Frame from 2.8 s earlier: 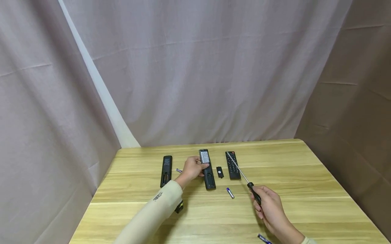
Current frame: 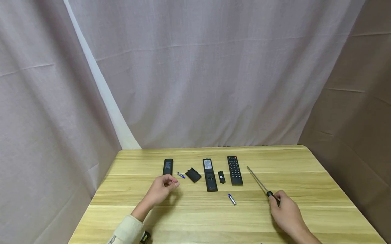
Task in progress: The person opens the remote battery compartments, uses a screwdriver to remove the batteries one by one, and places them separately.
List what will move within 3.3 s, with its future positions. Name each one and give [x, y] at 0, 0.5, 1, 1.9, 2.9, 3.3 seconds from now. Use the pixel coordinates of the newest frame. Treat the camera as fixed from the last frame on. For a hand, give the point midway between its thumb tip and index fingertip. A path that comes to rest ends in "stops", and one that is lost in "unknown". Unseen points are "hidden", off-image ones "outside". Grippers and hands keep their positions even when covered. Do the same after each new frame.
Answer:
black and yellow screwdriver: [266, 191] [270, 191] [280, 183] [288, 178] stops
left hand: [185, 183] [186, 184] [185, 186] [185, 184] [215, 175] [238, 169]
right hand: [276, 197] [279, 197] [290, 188] [295, 181] [266, 184] [266, 185]

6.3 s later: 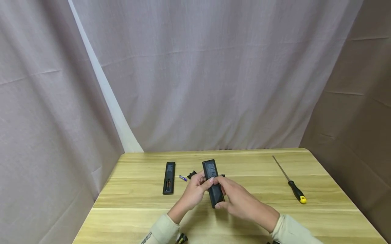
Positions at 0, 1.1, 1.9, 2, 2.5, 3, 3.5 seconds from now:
black remote with red power button: [214, 184] [213, 181] [213, 178] [211, 178] [204, 174] stops
black battery cover: [217, 195] [215, 190] [216, 186] [216, 185] [221, 189] [241, 191] [258, 193]
left hand: [222, 176] [221, 174] [221, 172] [220, 171] [212, 167] stops
right hand: [220, 194] [218, 187] [220, 183] [220, 182] [224, 187] [248, 197] [260, 199]

